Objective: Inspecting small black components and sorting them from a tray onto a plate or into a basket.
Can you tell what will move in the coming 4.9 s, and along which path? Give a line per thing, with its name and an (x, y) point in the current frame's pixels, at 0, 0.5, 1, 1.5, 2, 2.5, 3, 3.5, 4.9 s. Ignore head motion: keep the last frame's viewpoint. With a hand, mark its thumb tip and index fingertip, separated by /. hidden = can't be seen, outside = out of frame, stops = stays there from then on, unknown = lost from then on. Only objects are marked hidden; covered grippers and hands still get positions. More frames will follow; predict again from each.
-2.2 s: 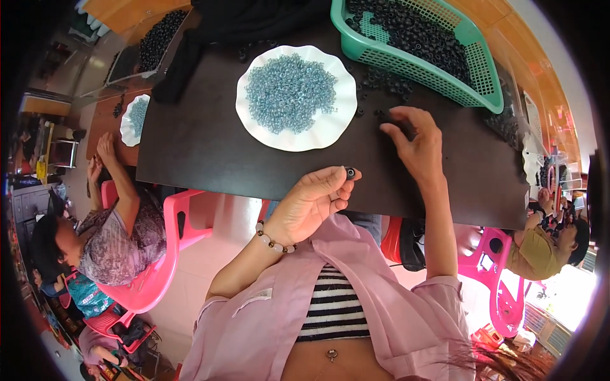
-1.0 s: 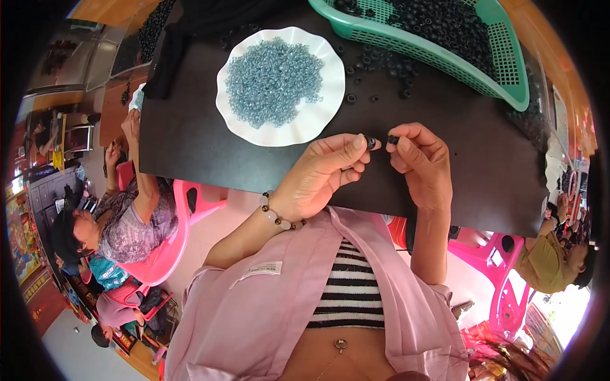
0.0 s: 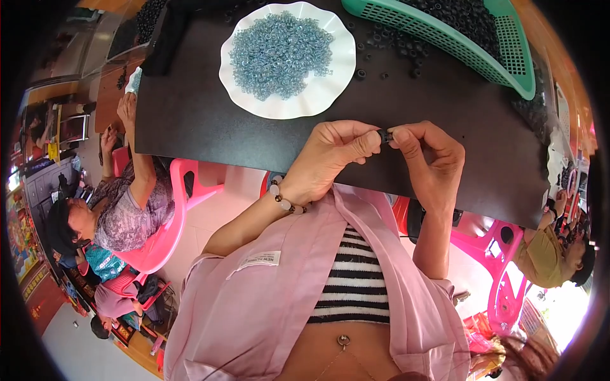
black plastic socket piece: (382, 136) (382, 142) (382, 153) (379, 170) (384, 175) (389, 160) (384, 159) (384, 160) (382, 175)
small black plastic cap: (390, 137) (390, 145) (391, 155) (386, 173) (390, 178) (399, 162) (394, 160) (395, 160) (390, 177)
left hand: (376, 135)/(383, 139) (378, 144)/(382, 144) (379, 156)/(381, 159) (375, 174)/(378, 170) (381, 181)/(385, 169) (386, 165)/(385, 170) (381, 164)/(384, 163) (379, 161)/(383, 162) (377, 174)/(382, 174)
right hand: (399, 132)/(396, 135) (394, 141)/(392, 135) (403, 149)/(372, 131) (391, 163)/(371, 153) (403, 168)/(376, 163) (412, 158)/(385, 153) (407, 155)/(378, 146) (406, 163)/(396, 147) (392, 184)/(393, 170)

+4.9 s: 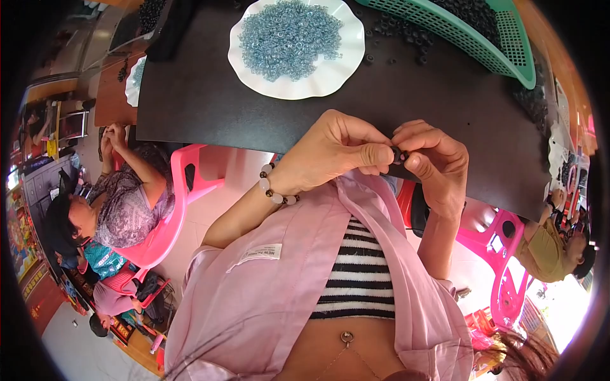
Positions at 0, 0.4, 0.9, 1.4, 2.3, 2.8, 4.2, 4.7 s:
black plastic socket piece: (396, 154) (395, 141) (393, 139) (393, 136) (392, 143) (388, 143) (381, 146) (382, 137)
small black plastic cap: (403, 156) (401, 146) (399, 144) (402, 140) hidden hidden hidden hidden
left hand: (391, 153)/(394, 155) (387, 133)/(396, 144) (388, 137)/(393, 136) (388, 129)/(393, 139) (388, 143)/(390, 144) (378, 129)/(380, 152) (377, 145)/(377, 152) (377, 132)/(381, 141)
right hand: (406, 162)/(406, 150) (398, 151)/(405, 141) (401, 150)/(406, 140) (407, 145)/(412, 137) (403, 154)/(407, 138) (388, 156)/(390, 126) (390, 149)/(379, 132) (380, 142)/(379, 113)

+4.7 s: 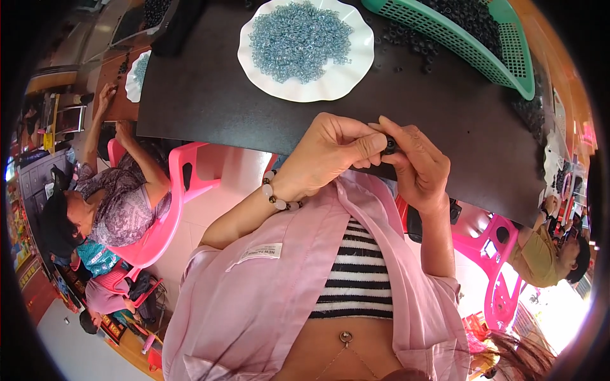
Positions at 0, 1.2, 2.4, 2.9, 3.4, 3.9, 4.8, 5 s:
black plastic socket piece: (389, 145) (412, 118) hidden hidden hidden hidden hidden hidden
black plastic socket piece: hidden hidden hidden hidden (432, 59) (412, 106) (368, 115) (362, 117)
left hand: (385, 140)/(387, 149) (367, 122)/(383, 132) (358, 111)/(381, 115) (363, 120)/(383, 117) (362, 116)/(380, 115) (375, 101)/(395, 111) (356, 113)/(368, 120) (348, 113)/(362, 120)
right hand: (387, 149)/(387, 122) (421, 124)/(421, 105) (459, 77)/(461, 76) (430, 68)/(445, 68) (429, 65)/(435, 54) (411, 116)/(421, 97) (409, 100)/(409, 88) (415, 79)/(414, 68)

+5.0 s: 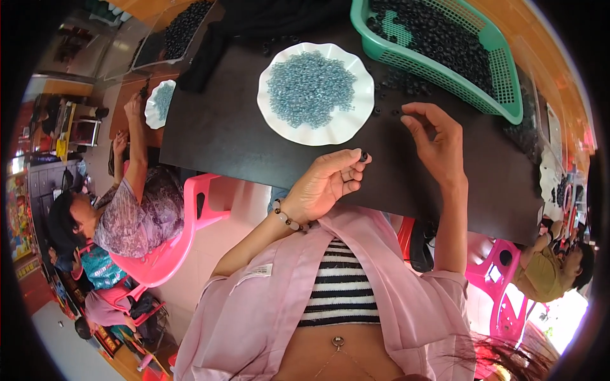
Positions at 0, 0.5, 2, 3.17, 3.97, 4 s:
black plastic socket piece: (363, 155) (357, 152) (366, 160) (366, 154) (380, 159) (380, 159)
small black plastic cap: (395, 112) hidden hidden hidden (395, 158) (394, 159)
left hand: (351, 152)/(363, 158) (345, 149)/(360, 157) (358, 160)/(369, 159) (355, 150)/(370, 157) (366, 154)/(380, 162) (366, 154)/(380, 162)
right hand: (409, 119)/(408, 108) (365, 105)/(361, 99) (381, 161)/(382, 150) (409, 123)/(404, 115) (400, 156)/(395, 154) (399, 156)/(395, 155)

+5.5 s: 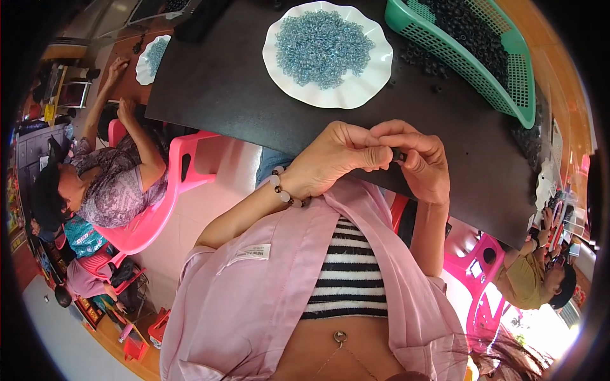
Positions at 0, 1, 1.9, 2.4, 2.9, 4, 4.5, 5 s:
black plastic socket piece: (395, 154) (396, 171) (402, 146) (397, 132) hidden hidden hidden hidden
small black plastic cap: (402, 156) (402, 174) hidden hidden hidden hidden hidden hidden
black plastic socket piece: hidden hidden hidden hidden hidden (426, 70) (421, 84) (397, 133)
left hand: (389, 153)/(392, 158) (393, 170)/(391, 174) (396, 146)/(396, 154) (377, 128)/(387, 132) (373, 122)/(386, 122) (374, 122)/(389, 126) (372, 116)/(388, 125) (380, 119)/(394, 135)
right hand: (415, 160)/(382, 139) (408, 183)/(386, 154) (426, 163)/(393, 129) (398, 140)/(394, 124) (556, 132)/(564, 129) (428, 74)/(433, 67) (423, 94)/(429, 83) (397, 140)/(405, 126)

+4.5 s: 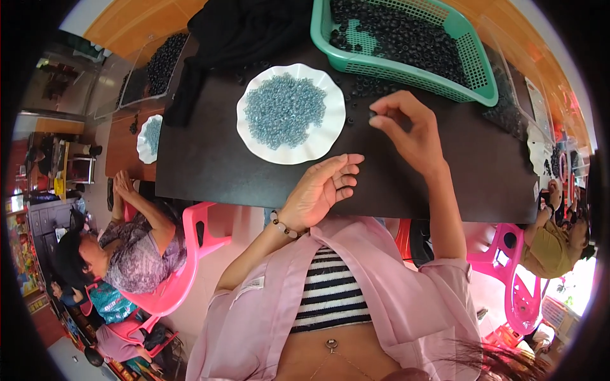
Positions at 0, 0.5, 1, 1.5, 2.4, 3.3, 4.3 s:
black plastic socket piece: (373, 114) (360, 167) (359, 169) (354, 170) (354, 176) (348, 175) (348, 176)
left hand: (340, 158)/(359, 159) (343, 160)/(360, 169) (345, 166)/(358, 166) (341, 165)/(359, 168) (338, 172)/(352, 174) (338, 174)/(358, 177) (338, 176)/(352, 179)
right hand: (378, 122)/(379, 111) (361, 174)/(364, 159) (357, 180)/(360, 161) (354, 180)/(358, 160) (353, 186)/(357, 168) (354, 184)/(353, 166) (373, 148)/(368, 141)

